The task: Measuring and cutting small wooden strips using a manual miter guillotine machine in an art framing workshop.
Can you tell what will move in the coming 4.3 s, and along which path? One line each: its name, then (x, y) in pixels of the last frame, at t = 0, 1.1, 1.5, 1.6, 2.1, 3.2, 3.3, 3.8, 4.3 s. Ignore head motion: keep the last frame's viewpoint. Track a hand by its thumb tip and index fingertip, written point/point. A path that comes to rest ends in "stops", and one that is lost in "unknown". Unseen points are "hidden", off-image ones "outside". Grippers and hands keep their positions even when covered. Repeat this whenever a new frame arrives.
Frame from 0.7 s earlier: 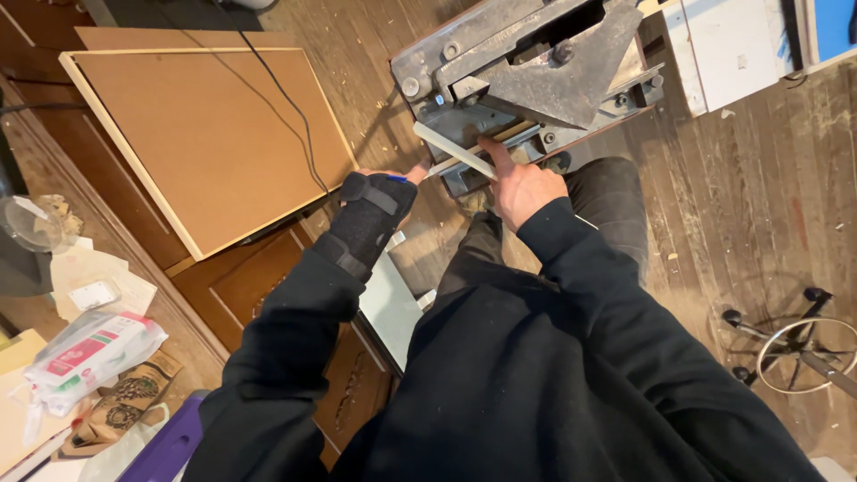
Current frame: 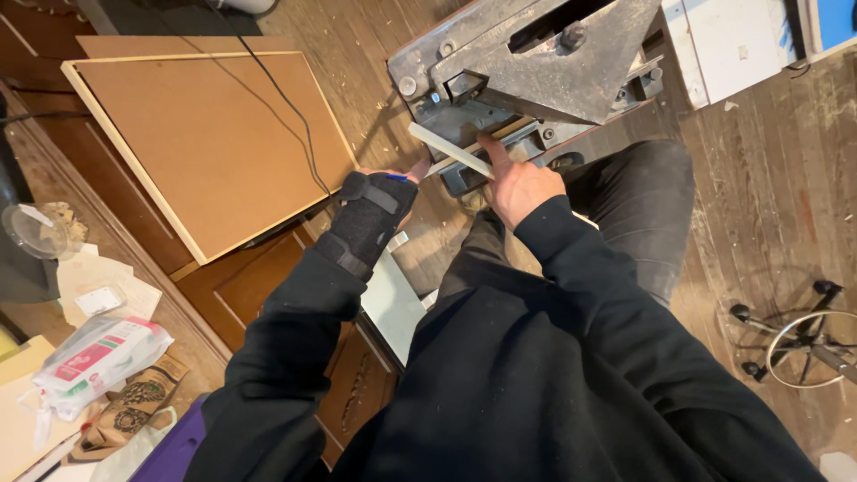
short pale wooden strip: (479, 146) (469, 143) (471, 144) (468, 147) (465, 201) (631, 224) (633, 216) (653, 190) (654, 202)
short pale wooden strip: (490, 171) (486, 165) (485, 165) (481, 169) (499, 224) (692, 201) (697, 200) (726, 191) (744, 156)
left hand: (403, 192)/(421, 160) (400, 192)/(417, 160) (405, 189)/(423, 159) (406, 189)/(419, 166) (398, 251)/(398, 231) (621, 259)/(604, 240) (623, 236)/(619, 221) (649, 192)/(654, 177) (608, 184)/(617, 176)
right hand: (490, 180)/(487, 133) (492, 176)/(487, 129) (488, 173)/(485, 132) (489, 178)/(483, 133) (501, 228)/(470, 186) (676, 220)/(669, 217) (681, 219)/(673, 218) (709, 208)/(698, 216) (741, 173)/(722, 167)

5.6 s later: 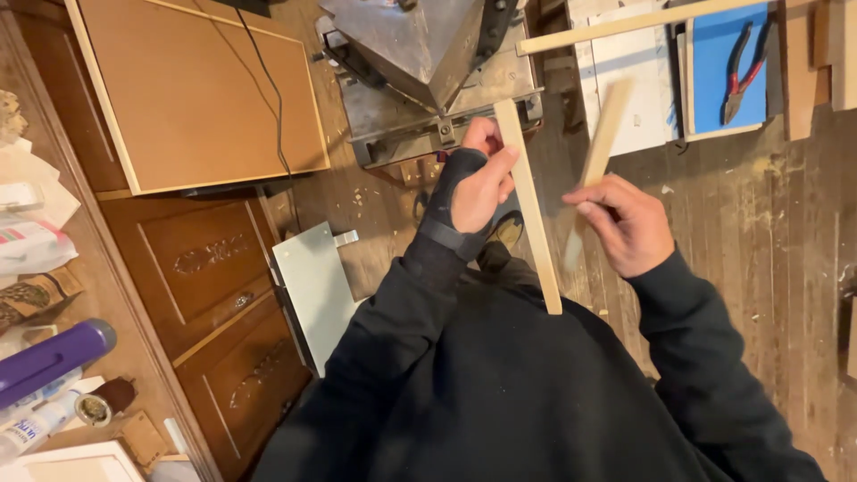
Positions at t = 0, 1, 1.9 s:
short pale wooden strip: (530, 208) (530, 220) (608, 135)
short pale wooden strip: (595, 169) (549, 217) (619, 127)
left hand: (513, 149)/(510, 147) (524, 154)/(515, 107) (507, 137)/(496, 97)
right hand: (586, 204)/(577, 194) (542, 217)/(540, 186) (630, 102)/(616, 116)

